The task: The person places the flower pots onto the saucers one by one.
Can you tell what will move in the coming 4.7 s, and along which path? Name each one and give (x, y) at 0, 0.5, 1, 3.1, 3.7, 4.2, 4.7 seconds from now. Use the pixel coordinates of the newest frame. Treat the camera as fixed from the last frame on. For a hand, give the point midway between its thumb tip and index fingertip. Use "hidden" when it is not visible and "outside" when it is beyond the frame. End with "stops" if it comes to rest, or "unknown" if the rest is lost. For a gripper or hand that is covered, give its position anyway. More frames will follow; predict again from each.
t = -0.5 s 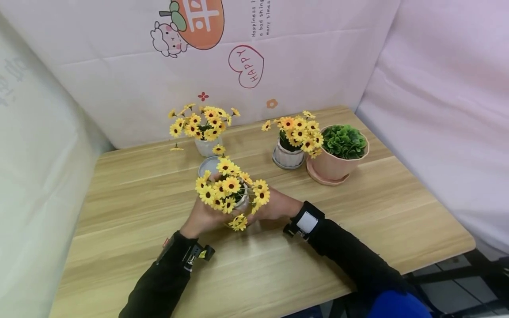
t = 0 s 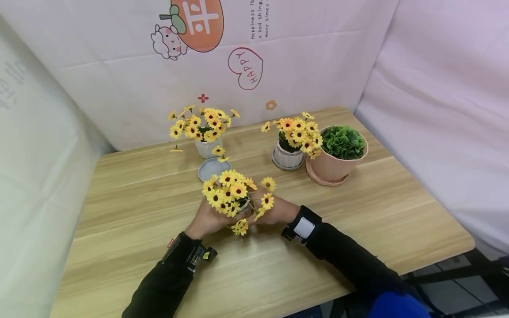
small white pot of yellow daisies: (237, 199) (237, 200) (237, 201) (254, 163) (257, 155) (258, 149) (260, 142)
left hand: (246, 202) (250, 204) (238, 215) (251, 189) (254, 177) (257, 167) (258, 158)
right hand: (242, 210) (250, 216) (250, 216) (267, 175) (269, 166) unknown

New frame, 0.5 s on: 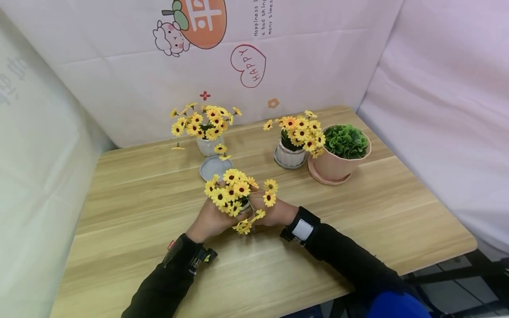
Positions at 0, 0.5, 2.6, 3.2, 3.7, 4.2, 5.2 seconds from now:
small white pot of yellow daisies: (239, 199) (238, 200) (256, 162) (259, 153) (260, 147) (261, 140) (262, 137)
left hand: (251, 203) (240, 214) (253, 187) (255, 175) (258, 165) (260, 157) (259, 157)
right hand: (251, 215) (252, 214) (269, 173) (270, 164) unknown

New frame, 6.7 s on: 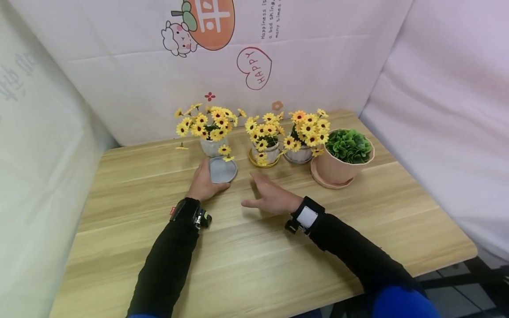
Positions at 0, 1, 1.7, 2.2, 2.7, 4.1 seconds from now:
grey saucer: (223, 170) (204, 189) stops
white pot of spreading yellow daisies: (212, 134) (212, 134) (211, 133) (211, 134) (214, 138) (225, 156)
left hand: (226, 170) (205, 190) stops
right hand: (251, 184) (226, 147) (215, 136) (213, 139) (220, 145) (231, 158)

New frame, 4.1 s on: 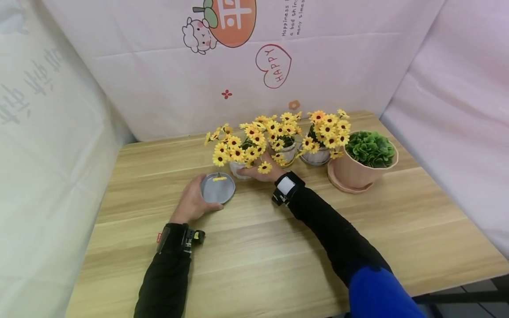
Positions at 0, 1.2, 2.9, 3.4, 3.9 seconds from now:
white pot of spreading yellow daisies: (241, 155) (248, 173) (213, 171) (210, 174) (213, 175)
right hand: (247, 157) (248, 181) (214, 177) (212, 183) (228, 187)

